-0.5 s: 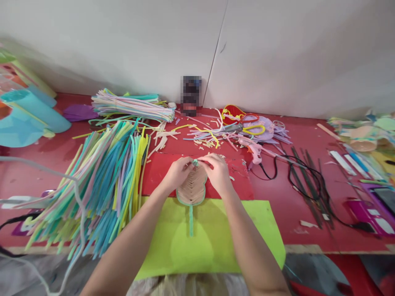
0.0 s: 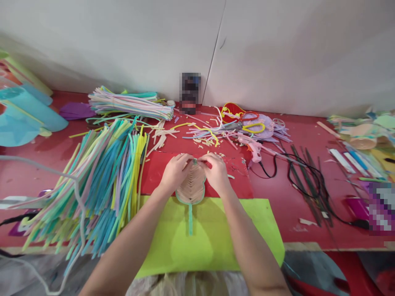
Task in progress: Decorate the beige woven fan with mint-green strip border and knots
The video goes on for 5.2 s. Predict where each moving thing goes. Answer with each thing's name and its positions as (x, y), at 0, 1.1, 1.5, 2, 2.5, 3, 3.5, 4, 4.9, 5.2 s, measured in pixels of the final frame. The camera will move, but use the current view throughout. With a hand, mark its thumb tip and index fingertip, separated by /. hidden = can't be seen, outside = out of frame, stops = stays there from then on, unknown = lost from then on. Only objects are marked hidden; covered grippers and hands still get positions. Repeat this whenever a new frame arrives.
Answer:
beige woven fan with mint-green handle: (191, 183) (190, 184) (191, 184) (190, 184) (190, 184) (190, 184) (191, 184) (194, 183) (197, 170) (197, 171)
knotted mint-green pipe cleaner: (198, 160) (197, 160) (199, 162) (201, 162) (200, 163) (209, 158) (227, 165) (227, 165) (218, 149) (218, 150)
left hand: (192, 162)/(194, 161) (190, 160)/(191, 160) (192, 160)/(193, 160) (194, 163)/(195, 166) (193, 162)/(193, 167) (192, 161)/(192, 167) (192, 163)/(194, 163) (192, 164)/(190, 163) (193, 144)/(196, 147) (199, 152)/(197, 149)
right hand: (199, 162)/(197, 162) (202, 158)/(198, 159) (200, 162)/(198, 164) (202, 163)/(200, 164) (202, 164)/(199, 165) (216, 160)/(213, 160) (214, 165)/(211, 164) (215, 165)/(213, 165) (203, 148)/(206, 146) (205, 147)/(205, 146)

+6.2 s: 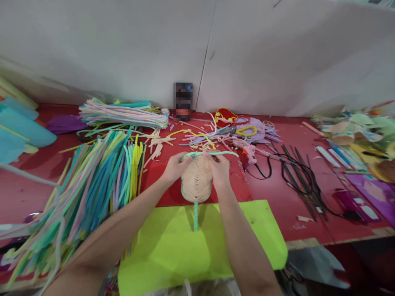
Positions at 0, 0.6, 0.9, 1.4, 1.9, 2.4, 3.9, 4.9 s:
knotted mint-green pipe cleaner: (213, 153) (207, 148) (202, 149) (201, 153) stops
left hand: (193, 157)/(192, 161) (185, 151)/(184, 158) (189, 154)/(189, 157) (194, 156)/(194, 156) stops
right hand: (207, 153)/(205, 151) (229, 147)/(239, 139) (205, 156)/(204, 149) (203, 156)/(202, 154) (203, 156)/(201, 153) (202, 157)/(201, 156) (206, 154)/(207, 154) (206, 155)/(207, 155)

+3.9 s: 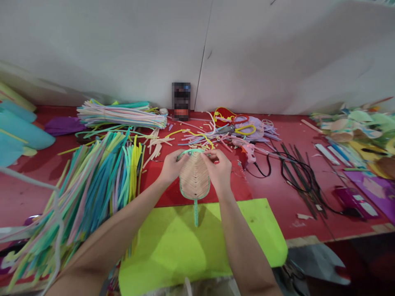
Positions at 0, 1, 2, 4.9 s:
beige woven fan with mint-green handle: (195, 177) (196, 177) (194, 174) (197, 168)
knotted mint-green pipe cleaner: (201, 151) (202, 153) (201, 149) (208, 146)
right hand: (204, 154)/(205, 154) (205, 155)/(206, 154) (202, 157)/(203, 162) (214, 153)/(208, 155)

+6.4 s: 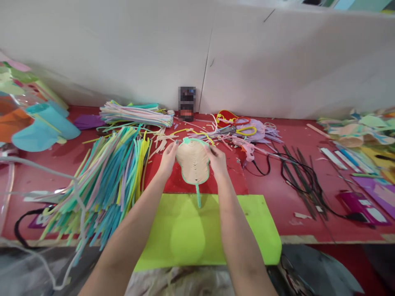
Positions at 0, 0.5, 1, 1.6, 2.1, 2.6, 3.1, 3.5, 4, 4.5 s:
beige woven fan with mint-green handle: (194, 163) (191, 166) (190, 167) (190, 167) (190, 168) (187, 169) (191, 170) stops
knotted mint-green pipe cleaner: (201, 141) (196, 146) (195, 146) (196, 145) (194, 147) (190, 155) (197, 147) (200, 147) (202, 147) (198, 148)
left hand: (178, 143)/(182, 143) (176, 145)/(181, 150) (178, 147)/(178, 147) (180, 149)/(177, 147) (180, 150)/(177, 145) (178, 148)/(176, 146) (182, 149)/(179, 147) (180, 147)/(181, 147) (180, 149)/(179, 150) (183, 150)/(179, 146)
right hand: (206, 147)/(203, 148) (200, 151)/(196, 151) (198, 150)/(196, 151) (200, 150)/(199, 147) (198, 152)/(202, 157) (191, 157)/(192, 164) (198, 152)/(196, 148) (196, 154)/(194, 152) (197, 154)/(195, 151) (199, 152)/(199, 146)

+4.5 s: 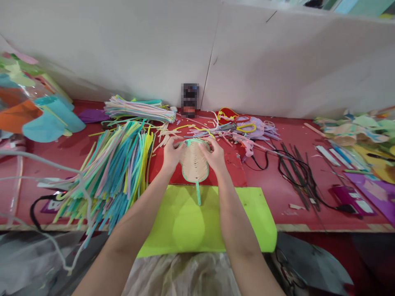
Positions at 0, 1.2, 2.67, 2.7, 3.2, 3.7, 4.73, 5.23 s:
knotted mint-green pipe cleaner: (201, 141) (208, 151) stops
red fan with yellow trim and flowers: (226, 115) (225, 112) (228, 108) (229, 109) (247, 82) (219, 103) (207, 104) (203, 105)
left hand: (186, 144)/(183, 139) (190, 147)/(188, 146) stops
right hand: (202, 145)/(201, 140) (224, 114)/(223, 114) (230, 103)/(228, 104) (230, 103)/(228, 104) (257, 69)/(255, 72) (222, 106)/(221, 104) unknown

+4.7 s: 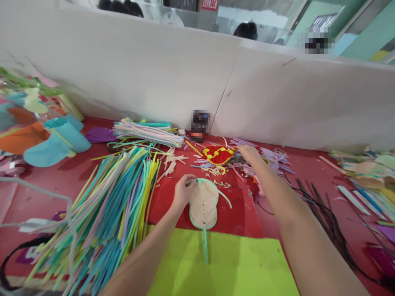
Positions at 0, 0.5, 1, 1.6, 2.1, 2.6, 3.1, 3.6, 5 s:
red fan with yellow trim and flowers: (218, 135) (213, 134) (241, 109) (230, 120) (224, 115) (221, 118) (213, 117) (224, 119) (206, 129)
left hand: (197, 182)/(195, 178) (197, 182)/(196, 178) (197, 182)/(196, 179) (197, 183)/(195, 178) (198, 183)/(195, 179) (198, 183)/(195, 179) (198, 183)/(196, 179) (198, 183)/(196, 179) (202, 134)/(198, 131)

